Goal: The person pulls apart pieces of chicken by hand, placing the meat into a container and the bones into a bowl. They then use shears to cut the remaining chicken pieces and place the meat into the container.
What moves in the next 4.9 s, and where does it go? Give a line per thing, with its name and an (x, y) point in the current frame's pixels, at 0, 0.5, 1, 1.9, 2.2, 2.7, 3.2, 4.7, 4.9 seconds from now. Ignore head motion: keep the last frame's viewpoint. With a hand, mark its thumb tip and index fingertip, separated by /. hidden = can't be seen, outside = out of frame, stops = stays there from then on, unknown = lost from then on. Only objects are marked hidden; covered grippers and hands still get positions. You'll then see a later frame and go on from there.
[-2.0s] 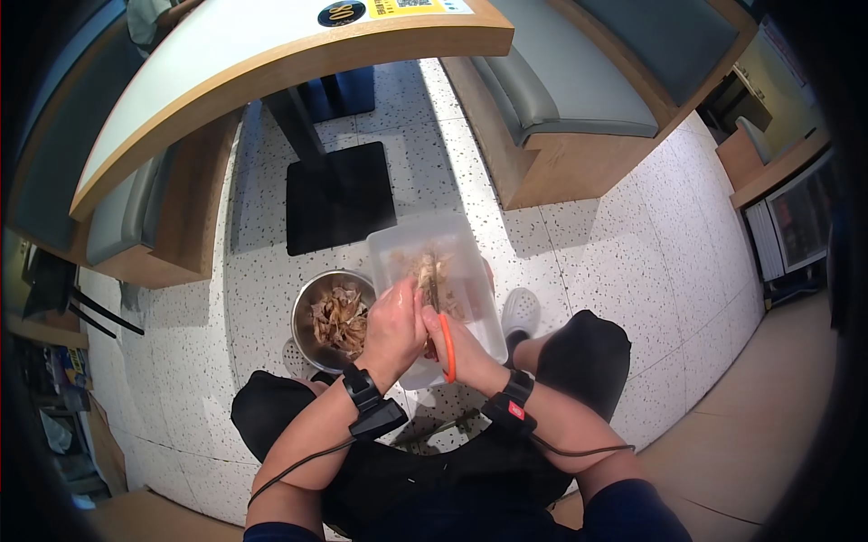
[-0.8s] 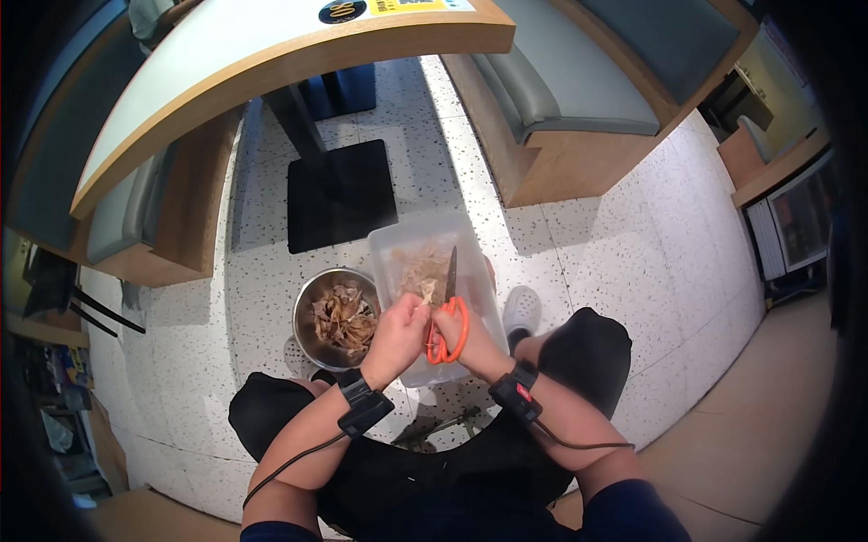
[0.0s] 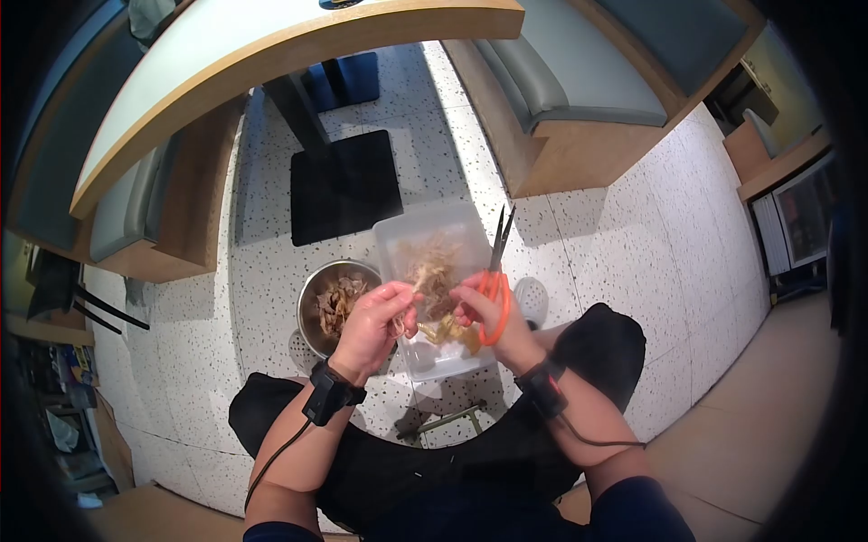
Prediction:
orange-handled kitchen shears: (494, 274) (499, 267) (495, 276) (498, 270) (480, 273) (439, 309) (442, 307) (442, 311) (455, 301)
bony chicken piece: (419, 283) (446, 302) (425, 285) (447, 292) (428, 277) (411, 271) (409, 272) (424, 282) (427, 288)
left hand: (405, 291)/(419, 297) (432, 313)/(434, 308) (433, 291)/(443, 294) (439, 313)/(441, 308) (420, 294)/(422, 295) (409, 280)/(413, 289) (405, 279)/(405, 286) (408, 290)/(419, 303) (413, 300)/(424, 310)
right hand: (463, 291)/(463, 287) (466, 293)/(468, 276) (459, 294)/(462, 286) (462, 288)/(470, 280) (459, 277)/(458, 288) (417, 323)/(439, 334) (429, 309)/(449, 335) (446, 299)/(449, 347) (453, 289)/(451, 335)

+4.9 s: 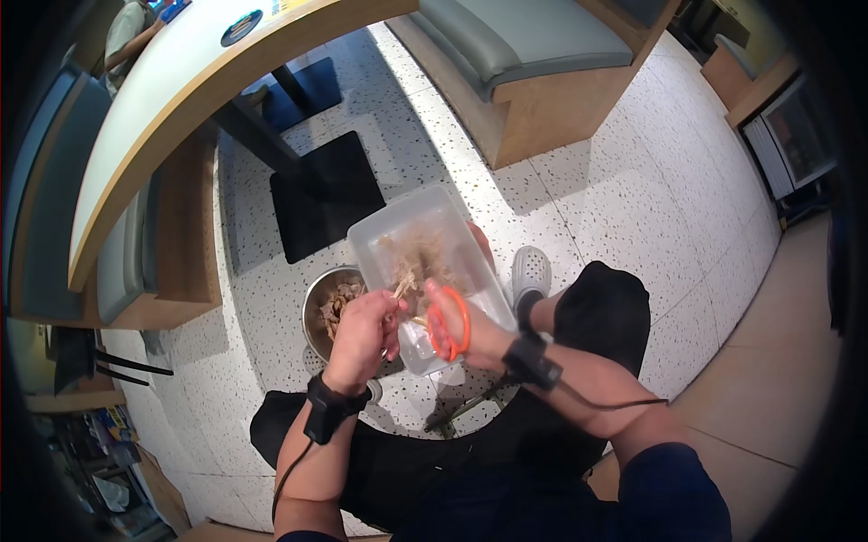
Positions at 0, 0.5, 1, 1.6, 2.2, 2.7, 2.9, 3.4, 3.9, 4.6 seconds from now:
orange-handled kitchen shears: (435, 291) (447, 299) (467, 293) (481, 292) (447, 314) (447, 319) (449, 318) (466, 291) (473, 279) (493, 271)
bony chicken piece: (403, 285) (320, 315) hidden hidden hidden hidden hidden hidden hidden hidden
small chicken skin scrap: hidden hidden hidden (422, 260) (425, 280) (420, 271) (422, 270) (427, 268) (428, 278) hidden
left hand: (391, 299)/(404, 307) (317, 308)/(329, 311) (367, 272)/(362, 266) (424, 254)/(415, 249) (420, 294)/(418, 287) (411, 283)/(407, 278) (413, 284)/(409, 278) (418, 272)/(413, 274) (423, 278)/(417, 283) (454, 302)/(450, 296)
right hand: (430, 280)/(439, 326) (449, 274)/(433, 337) (471, 279)/(451, 332) (480, 285)/(463, 331) (438, 314)/(450, 351) (434, 321)/(458, 355) (436, 321)/(460, 354) (458, 284)/(475, 330) (467, 272)/(481, 317) (495, 254)/(490, 316)

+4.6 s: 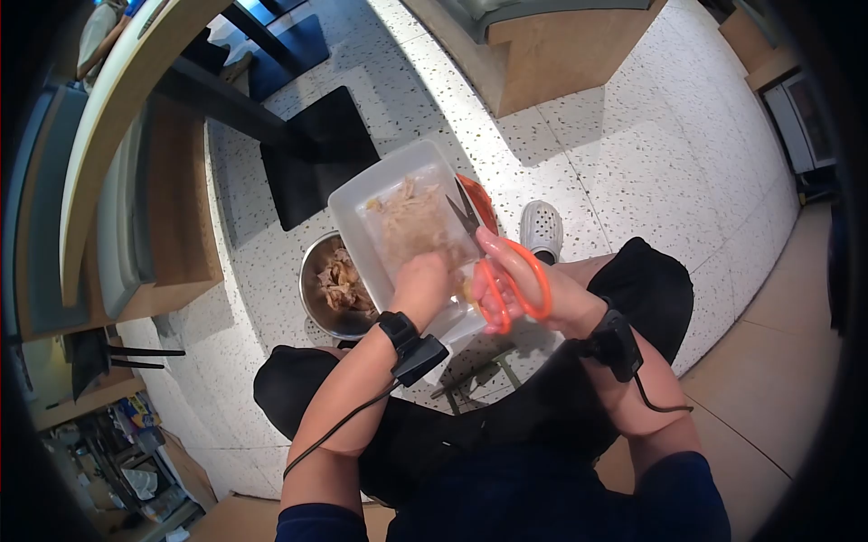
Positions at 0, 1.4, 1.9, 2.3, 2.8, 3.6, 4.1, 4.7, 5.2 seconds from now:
orange-handled kitchen shears: (486, 247) (457, 269) (444, 288) (444, 287) (451, 273) (498, 227) (475, 235) (433, 288) (431, 292)
yellow chicken skin piece: hidden hidden hidden hidden hidden (459, 262) (437, 269) (374, 242) (386, 252)
left hand: (451, 272)/(446, 265) (397, 242)/(402, 245) (408, 250)/(405, 247) (402, 248)/(398, 247) (390, 243)/(393, 239) (448, 280)/(449, 272) (435, 280)/(438, 262) (366, 244)/(359, 228) (383, 256)/(375, 240)
right hand: (487, 228)/(483, 298) (441, 273)/(445, 301) (424, 306)/(450, 311) (425, 299)/(448, 311) (438, 263)/(447, 313) (494, 217)/(487, 279) (444, 267)/(455, 262) (409, 299)/(438, 320) (409, 301)/(441, 318)

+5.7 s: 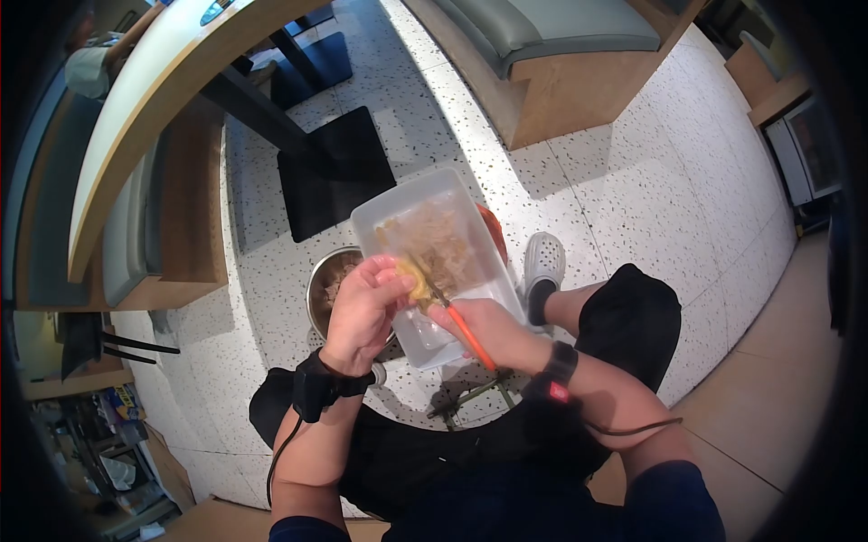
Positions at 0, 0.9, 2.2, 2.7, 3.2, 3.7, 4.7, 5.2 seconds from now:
orange-handled kitchen shears: (449, 306) (445, 308) (442, 313) (444, 311) (445, 307) (454, 296) (445, 309) (459, 285)
yellow chicken skin piece: (414, 279) (414, 271) (392, 260) (412, 266) (416, 278) (403, 271) (407, 267) (417, 280)
left hand: (408, 277)/(403, 262) (411, 269)/(403, 262) (390, 261)/(387, 254) (406, 271)/(400, 264) (412, 282)/(408, 275) (402, 272)/(398, 266) (402, 268)/(393, 263) (414, 278)/(406, 271)
right hand: (430, 312)/(455, 337) (427, 314)/(448, 340) (422, 329)/(449, 339) (426, 323)/(453, 335) (428, 316)/(452, 337) (440, 292)/(452, 335) (428, 318)/(455, 338) (442, 286)/(465, 327)

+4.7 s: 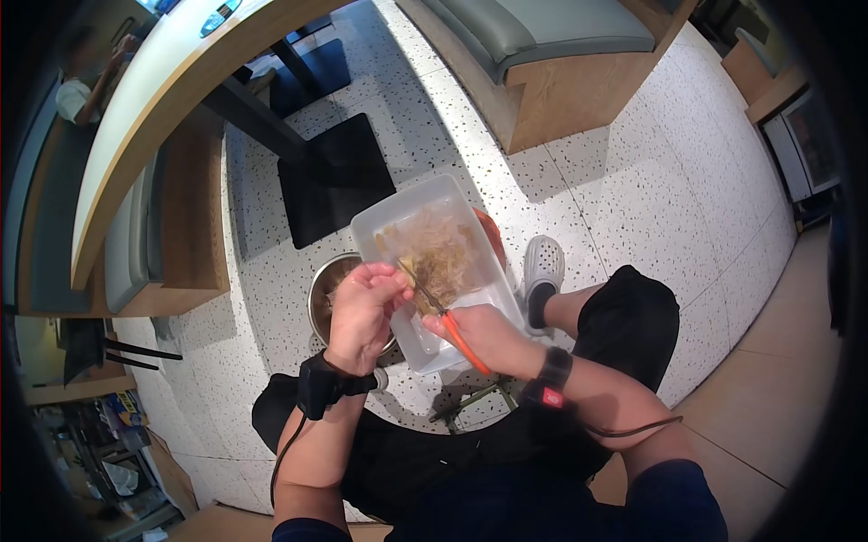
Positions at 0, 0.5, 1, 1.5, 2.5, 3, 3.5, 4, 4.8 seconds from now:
orange-handled kitchen shears: (443, 313) (458, 289) (473, 277) (493, 256) (438, 297) (440, 297) (429, 285) (431, 277) (450, 311)
chicken wing piece: hidden hidden hidden (430, 280) (394, 273) (389, 256) (383, 262) (314, 283) (250, 301)
left hand: (401, 274)/(392, 268) (413, 283)/(405, 276) (440, 314)/(435, 305) (441, 288)/(443, 299) (398, 273)/(402, 289) (383, 248)/(391, 257) (379, 260)/(400, 256) (304, 280)/(322, 278) (240, 303)/(264, 296)
right hand: (427, 322)/(454, 341) (441, 290)/(464, 331) (466, 271)/(473, 318) (469, 280)/(477, 288) (435, 286)/(429, 343) (437, 296)/(427, 342) (426, 308)/(445, 303) (429, 301)/(442, 299) (465, 319)/(477, 311)

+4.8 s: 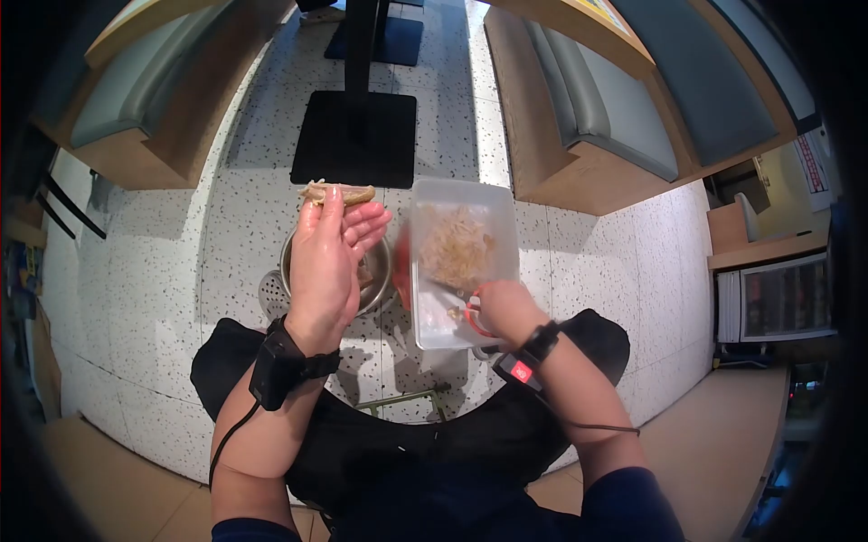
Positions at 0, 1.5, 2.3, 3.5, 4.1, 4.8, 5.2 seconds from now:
chicken wing piece: (339, 194) (415, 191) (481, 253) (509, 245) (488, 271) (503, 245) (496, 240)
left hand: (329, 189)/(355, 197) (407, 186)/(416, 193) (487, 258)/(492, 271) (486, 271)/(475, 275) (475, 266)/(466, 269) (492, 252)/(478, 257) (491, 249)/(483, 244)
right hand: (479, 311)/(490, 309) (516, 248)/(518, 243) (498, 273)/(494, 263) (505, 248)/(506, 240) (491, 268)/(494, 250) (522, 254)/(523, 237) (499, 255)/(494, 254)

